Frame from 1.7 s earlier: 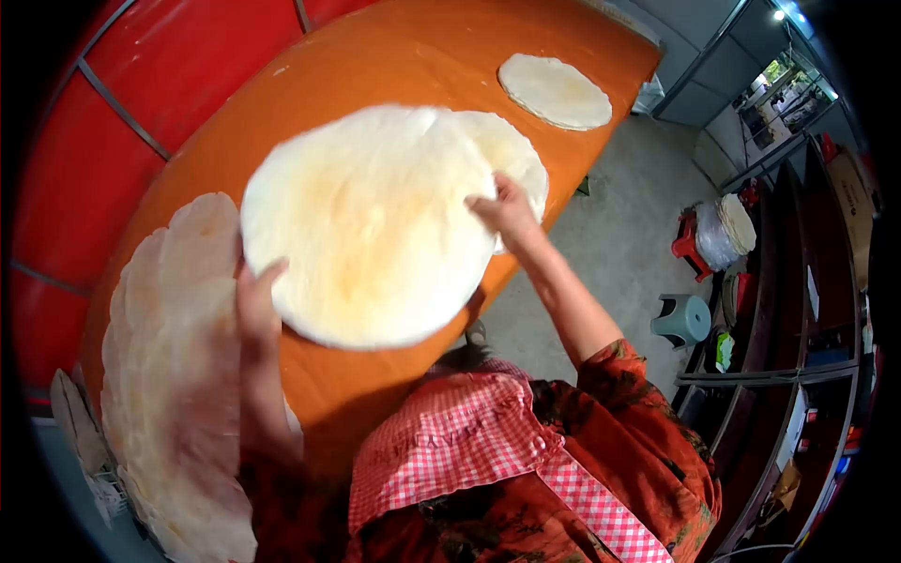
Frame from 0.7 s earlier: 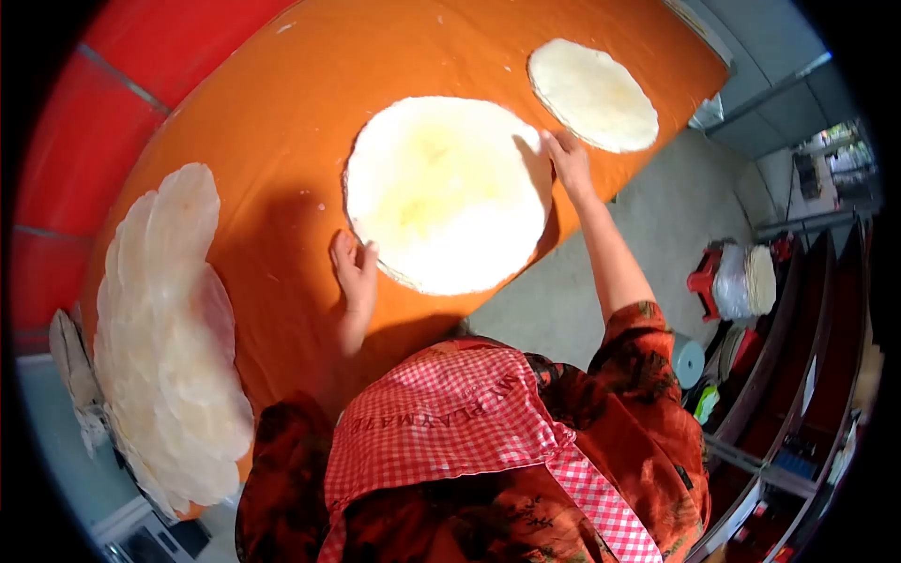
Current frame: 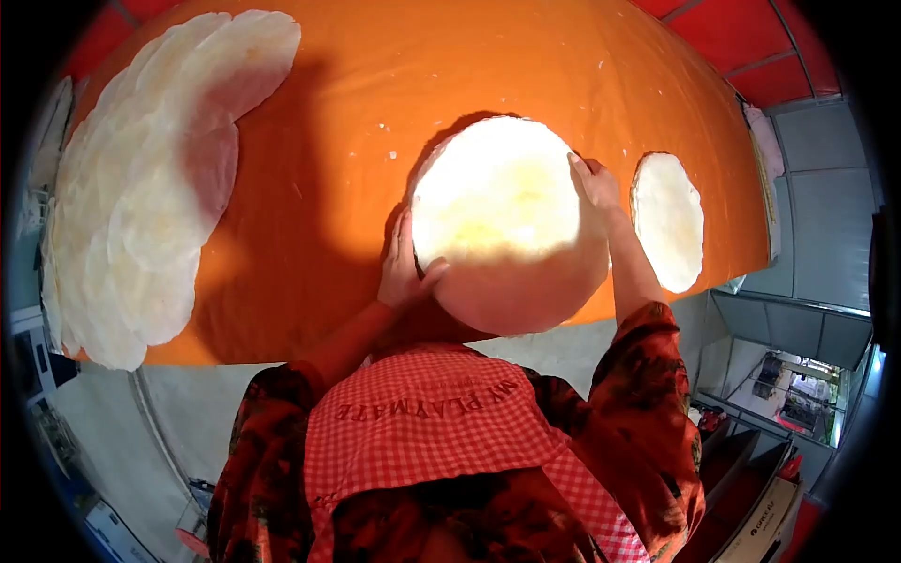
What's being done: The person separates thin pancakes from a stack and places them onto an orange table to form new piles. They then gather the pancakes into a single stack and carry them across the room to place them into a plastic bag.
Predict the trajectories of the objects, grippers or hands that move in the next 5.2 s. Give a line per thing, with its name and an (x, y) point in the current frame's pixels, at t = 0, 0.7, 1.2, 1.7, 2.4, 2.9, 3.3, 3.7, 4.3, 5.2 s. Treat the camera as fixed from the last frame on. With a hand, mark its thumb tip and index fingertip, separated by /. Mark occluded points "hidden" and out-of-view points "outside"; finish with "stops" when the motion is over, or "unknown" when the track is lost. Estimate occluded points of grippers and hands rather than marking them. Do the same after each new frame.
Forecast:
stack of thin round pancakes: (245, 65) (245, 65) (245, 65) (245, 65) (238, 67) (211, 65) (185, 171) (176, 185) stops
left hand: (447, 264)/(406, 212) (393, 242)/(392, 219) (310, 276)/(309, 263) (283, 245)/(279, 241) (294, 240)/(292, 230) (279, 248)/(275, 243) (140, 286)/(135, 273) (127, 274)/(126, 262) (124, 266)/(131, 259) (141, 258)/(140, 263)
right hand: (573, 158)/(582, 162) (590, 330)/(590, 326) (558, 346)/(563, 341) (521, 260)/(531, 254) (230, 119)/(218, 92) (191, 74)/(186, 72) (162, 236)/(155, 226) (153, 256)/(146, 245) (158, 267)/(143, 245) (144, 280)/(134, 257)

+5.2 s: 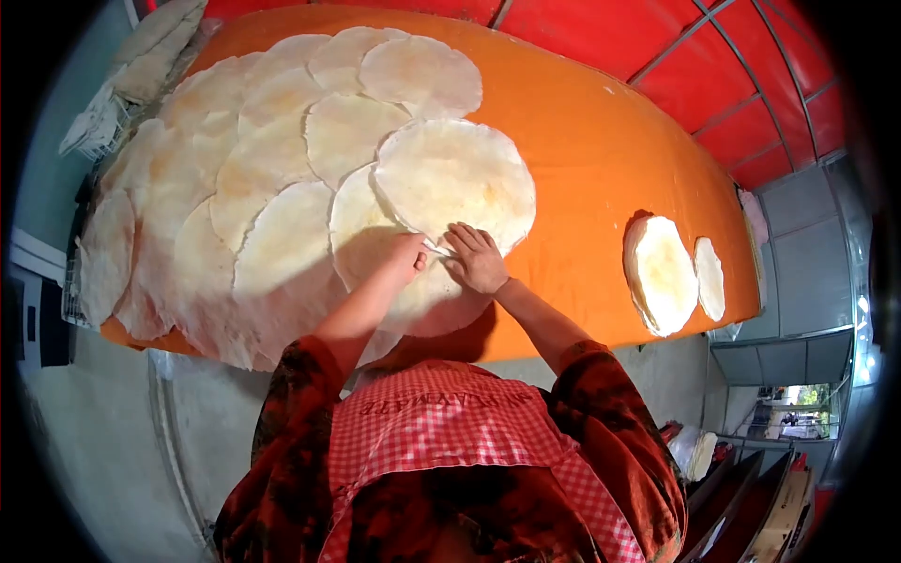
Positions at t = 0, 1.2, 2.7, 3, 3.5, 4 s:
stack of thin round pancakes: (453, 186) (414, 240) (357, 171) (318, 277) (316, 281) (307, 281)
left hand: (424, 237)/(425, 242) (363, 315)/(364, 313) (266, 370)/(264, 361) (269, 361)/(277, 362) (272, 358)/(282, 359) (267, 354)/(272, 356)
right hand: (452, 260)/(450, 232) (413, 315)/(410, 303) (359, 250)/(350, 237) (316, 354)/(315, 346) (291, 362)/(299, 343) (306, 357)/(297, 336)

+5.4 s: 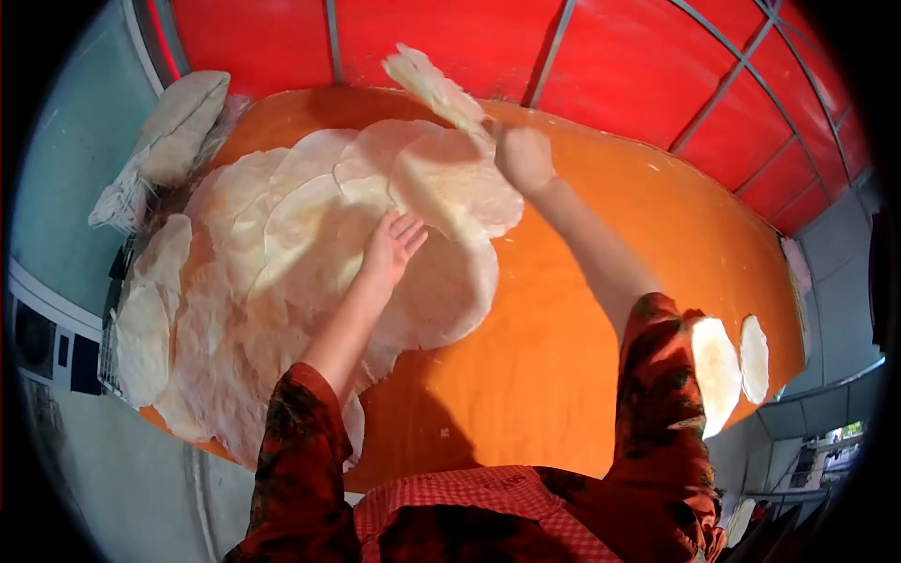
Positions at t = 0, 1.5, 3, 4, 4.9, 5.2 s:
stack of thin round pancakes: (443, 96) (451, 178) (397, 164) (396, 195) (401, 265) (396, 269)
left hand: (389, 208)/(403, 208) (395, 189)/(398, 195) (378, 212)/(383, 212) (333, 310)/(333, 305) (365, 327)/(374, 317) (357, 321)/(373, 314)
right hand: (495, 141)/(491, 134) (439, 224)/(440, 207) (403, 205)/(405, 206) (418, 222)/(411, 211) (413, 335)/(406, 309) (406, 341)/(401, 308)

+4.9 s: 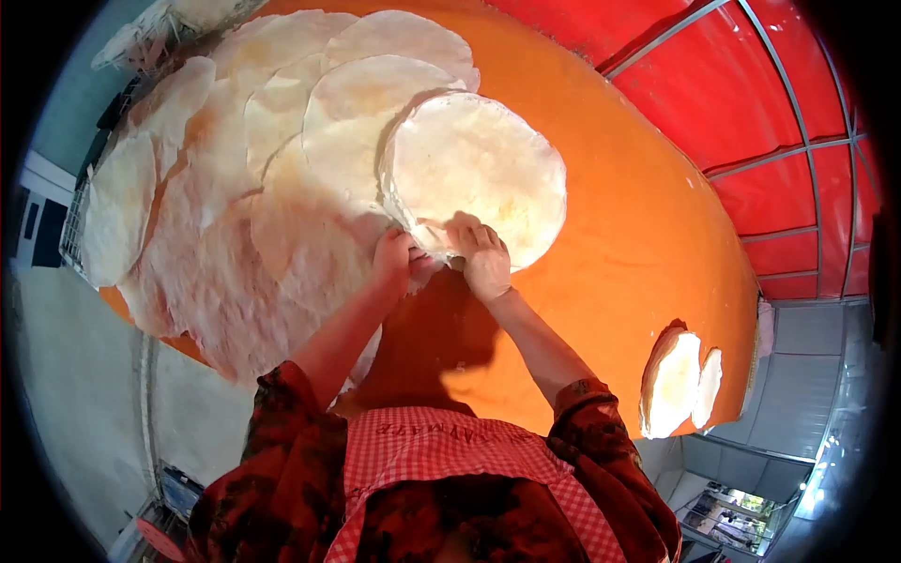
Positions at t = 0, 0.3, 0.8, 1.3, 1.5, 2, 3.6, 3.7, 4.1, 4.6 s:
stack of thin round pancakes: (476, 179) (474, 181) (484, 203) (449, 315) (380, 323) (359, 1) (279, 154) (333, 205) (327, 218) (324, 223)
left hand: (415, 233)/(425, 225) (412, 225)/(430, 221) (354, 309)/(361, 297) (280, 412)/(284, 401) (341, 381)/(363, 392) (371, 105)/(381, 104) (251, 249)/(250, 239) (262, 276)/(259, 268) (264, 273)/(268, 267) (266, 282)/(274, 265)
right hand: (461, 255)/(463, 226) (454, 261)/(463, 224) (495, 255)/(480, 237) (467, 378)/(455, 369) (465, 391)/(461, 380) (437, 61)/(427, 38) (296, 176)/(306, 144) (330, 274)/(326, 258) (311, 281)/(315, 273) (303, 308)/(303, 270)

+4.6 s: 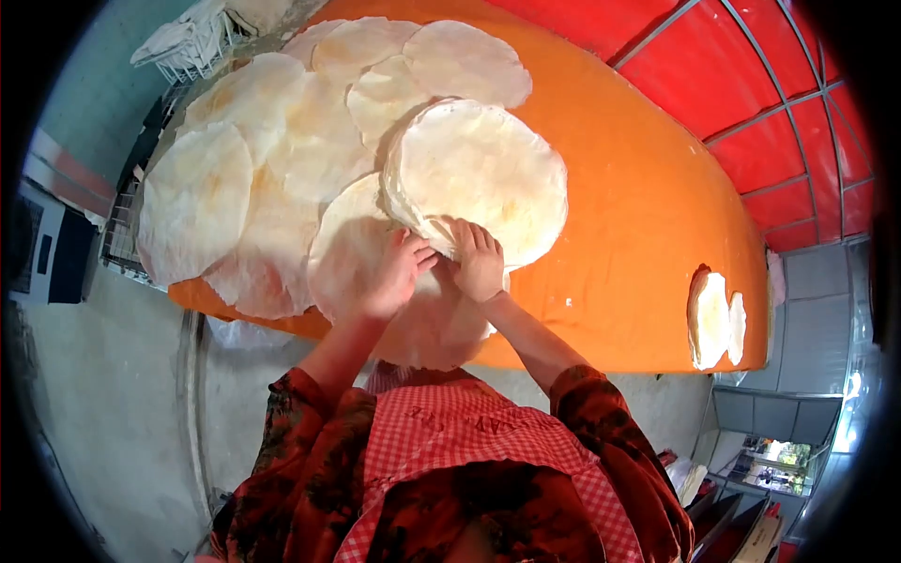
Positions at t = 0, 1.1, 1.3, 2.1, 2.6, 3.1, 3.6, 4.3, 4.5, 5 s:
stack of thin round pancakes: (477, 183) (419, 258) (414, 263) (419, 264) (414, 262) (427, 278) (453, 265) (530, 280) (533, 284) (525, 281)
left hand: (423, 237)/(419, 226) (345, 342)/(330, 321) (334, 328)/(323, 315) (348, 325)/(349, 313) (346, 348)/(348, 338) (350, 325)/(361, 314) (343, 299)/(366, 291) (476, 293)/(464, 281) (475, 293)/(463, 281) (467, 271)/(453, 266)
right hand: (455, 259)/(463, 222) (409, 326)/(390, 307) (404, 331)/(381, 308) (394, 345)/(401, 321) (502, 258)/(508, 257) (439, 299)/(455, 281) (403, 282)/(398, 264) (589, 318)/(582, 317) (596, 316)/(586, 317) (585, 303)/(585, 309)

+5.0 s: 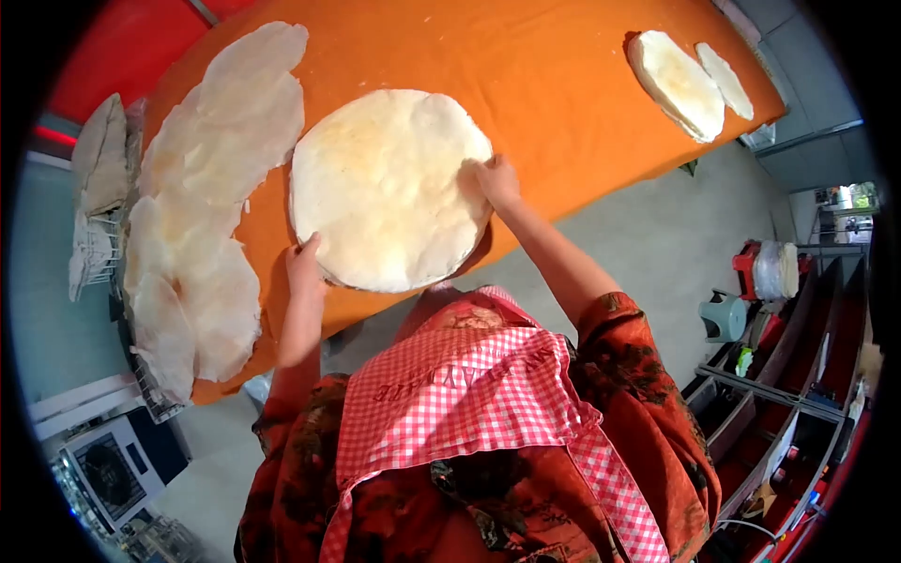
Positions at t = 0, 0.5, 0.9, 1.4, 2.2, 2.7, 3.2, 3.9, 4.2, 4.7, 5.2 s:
stack of thin round pancakes: (391, 190) (400, 167) (560, 72) (594, 102) (585, 83) stops
small bunch of thin pancakes: (256, 68) (256, 68) (256, 68) (256, 68) (256, 68) (252, 72) (243, 84) (252, 132) (261, 125) (230, 72) (158, 315)
left hand: (317, 233)/(314, 235) (307, 208)/(318, 201) (487, 77)/(469, 66) (555, 105)/(545, 95) (283, 212)/(277, 208) (275, 220)/(270, 216) (277, 220)/(270, 216) (242, 283)/(238, 277) (212, 351)/(208, 348) (182, 399)/(183, 404) (176, 402)/(180, 400)
right hand: (468, 162)/(484, 166) (486, 152)/(488, 132) (641, 90)/(643, 76) (646, 123)/(648, 116) (323, 110)/(323, 95) (237, 117)/(224, 105) (217, 104)/(215, 101) (229, 208)/(228, 185) (239, 195)/(229, 179) (163, 92)/(166, 87) (155, 370)/(157, 368)

